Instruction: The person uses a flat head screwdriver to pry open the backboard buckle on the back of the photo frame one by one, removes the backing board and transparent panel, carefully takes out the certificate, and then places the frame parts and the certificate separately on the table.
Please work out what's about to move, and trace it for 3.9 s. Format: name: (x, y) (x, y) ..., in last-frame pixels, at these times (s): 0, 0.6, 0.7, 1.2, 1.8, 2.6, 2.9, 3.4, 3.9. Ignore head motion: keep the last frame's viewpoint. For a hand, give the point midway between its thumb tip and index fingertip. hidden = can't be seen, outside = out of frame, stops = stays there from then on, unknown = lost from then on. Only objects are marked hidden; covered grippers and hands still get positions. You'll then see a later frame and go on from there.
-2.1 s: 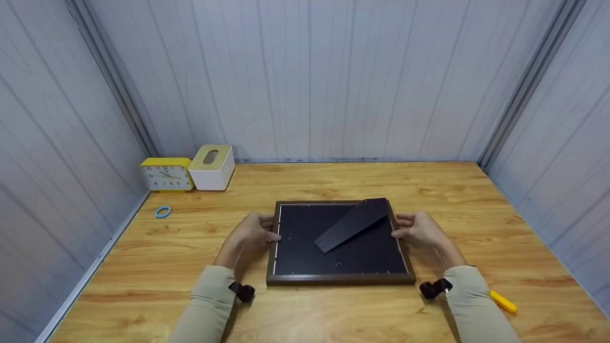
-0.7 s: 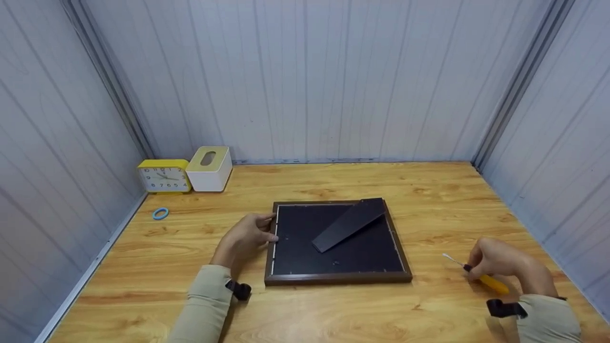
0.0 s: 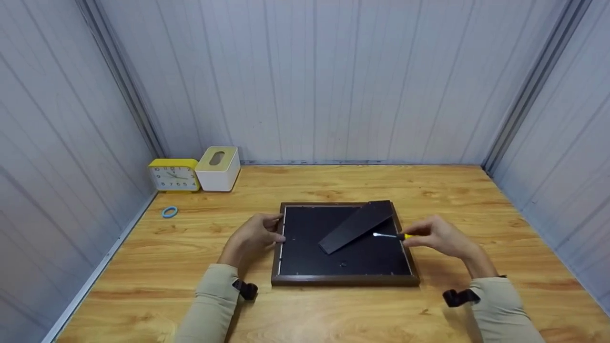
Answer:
yellow-handled flat head screwdriver: (401, 236) (370, 219) (365, 219) (345, 211) (313, 216) (308, 217) (306, 214) (289, 200) (281, 200)
right hand: (399, 239) (369, 222) (366, 221) (346, 211) (311, 216) (306, 219) (302, 217) (284, 210) (279, 208)

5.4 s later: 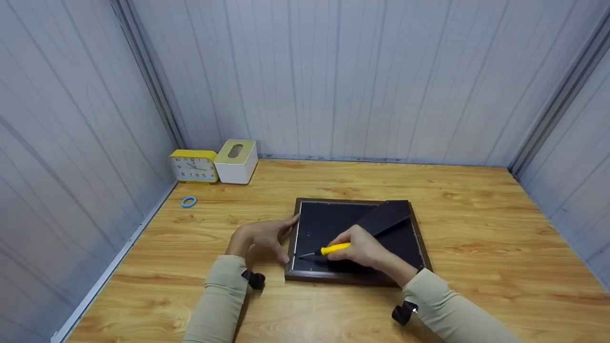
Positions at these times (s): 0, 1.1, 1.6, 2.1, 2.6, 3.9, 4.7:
yellow-handled flat head screwdriver: (324, 251) (321, 249) (319, 244) (311, 239) (298, 227) (295, 228) (343, 217)
right hand: (325, 251) (321, 250) (315, 246) (304, 240) (292, 234) (291, 234) (338, 220)

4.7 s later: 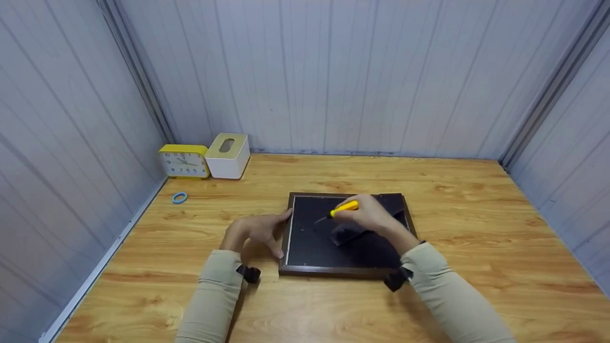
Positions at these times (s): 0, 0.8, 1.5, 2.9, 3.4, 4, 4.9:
yellow-handled flat head screwdriver: (336, 212) (427, 205) (415, 225) (413, 231) (416, 225) (389, 246) (398, 220)
left hand: (287, 231) (288, 219) (290, 219) (277, 213) (283, 239) (307, 232) (312, 237)
right hand: (331, 214) (419, 205) (416, 226) (407, 229) (408, 228) (391, 246) (397, 225)

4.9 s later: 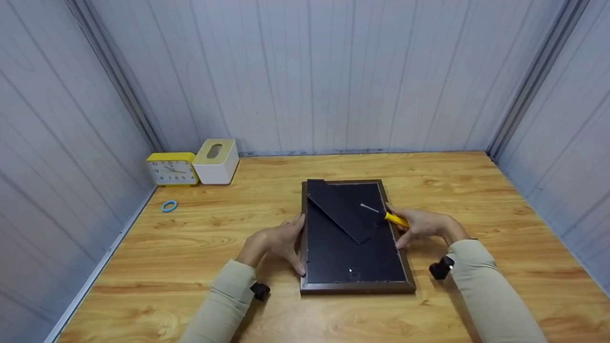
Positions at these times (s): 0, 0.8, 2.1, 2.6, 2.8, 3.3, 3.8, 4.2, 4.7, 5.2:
yellow-handled flat head screwdriver: (387, 216) (372, 224) (345, 251) (343, 252) (341, 253) (331, 243) (313, 237) (318, 239) (338, 226) (342, 204)
right hand: (386, 221) (378, 228) (348, 250) (346, 251) (344, 252) (326, 244) (313, 246) (316, 247) (335, 227) (342, 202)

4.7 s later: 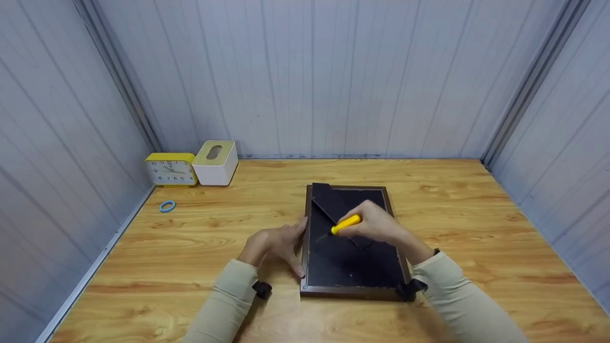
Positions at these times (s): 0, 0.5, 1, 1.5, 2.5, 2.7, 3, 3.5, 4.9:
yellow-handled flat head screwdriver: (337, 229) (341, 207) (336, 204) (336, 204) (337, 202) (337, 203) (336, 203) (336, 203) (309, 188)
left hand: (305, 241) (304, 241) (307, 243) (312, 234) stops
right hand: (335, 229) (341, 205) (336, 204) (337, 203) (338, 203) (338, 203) (338, 204) (336, 204) (308, 190)

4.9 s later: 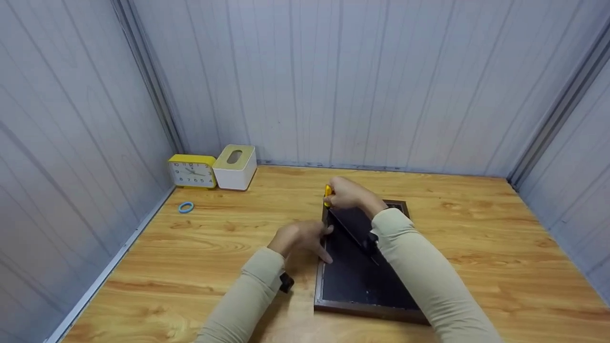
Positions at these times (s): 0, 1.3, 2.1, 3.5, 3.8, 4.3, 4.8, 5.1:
yellow-handled flat head screwdriver: (327, 198) (348, 216) (413, 233) (423, 262) (422, 262) (420, 222) (432, 238) (428, 253)
left hand: (331, 242) (331, 241) (330, 241) (302, 214) (304, 214) (294, 263) (303, 225) (308, 235)
right hand: (326, 200) (350, 219) (410, 234) (426, 265) (426, 266) (424, 226) (433, 248) (432, 263)

